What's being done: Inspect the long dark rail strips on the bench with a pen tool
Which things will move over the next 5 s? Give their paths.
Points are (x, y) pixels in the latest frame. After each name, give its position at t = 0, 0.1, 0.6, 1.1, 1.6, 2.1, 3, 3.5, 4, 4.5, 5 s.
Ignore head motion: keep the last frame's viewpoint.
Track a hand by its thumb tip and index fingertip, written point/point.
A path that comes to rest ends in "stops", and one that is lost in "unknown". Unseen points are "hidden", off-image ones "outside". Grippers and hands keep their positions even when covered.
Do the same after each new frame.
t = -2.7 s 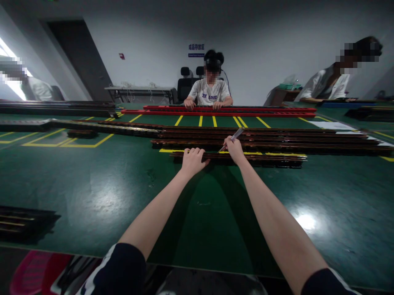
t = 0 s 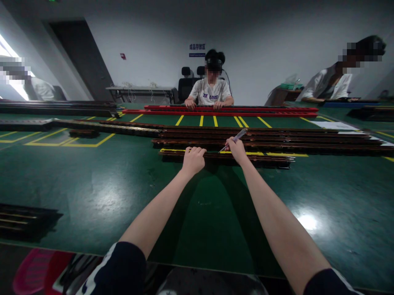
stack of dark rail strips: (226, 159) (226, 159) (226, 159) (223, 159) (217, 159) stops
left hand: (201, 155)/(207, 152) (204, 156)/(207, 152) (209, 158)/(207, 152) (207, 158)/(208, 153) (202, 156)/(206, 153) (200, 156)/(204, 152) (200, 157)/(205, 152) (200, 156)/(206, 152) (208, 158)/(207, 152) (211, 160)/(208, 153) (212, 159)/(208, 153)

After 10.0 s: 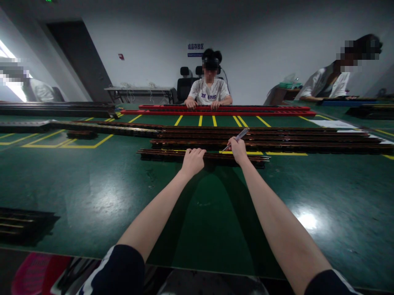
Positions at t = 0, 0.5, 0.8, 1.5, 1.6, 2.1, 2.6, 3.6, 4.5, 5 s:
stack of dark rail strips: (204, 157) (204, 157) (204, 157) (204, 158) (204, 158) (201, 158) (197, 158) (191, 157) stops
left hand: (200, 156)/(206, 152) (203, 156)/(207, 152) (203, 156)/(206, 152) (211, 160)/(206, 153) (211, 160)/(206, 153) (210, 159)/(205, 153) (207, 158)/(206, 153) (201, 157)/(207, 152) (200, 157)/(207, 152) (205, 158)/(207, 152)

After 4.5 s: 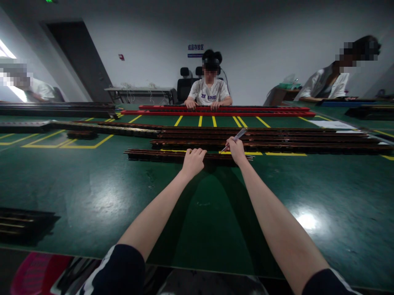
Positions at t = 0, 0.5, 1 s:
left hand: (199, 157)/(206, 152) (205, 158)/(207, 152) (209, 160)/(207, 153)

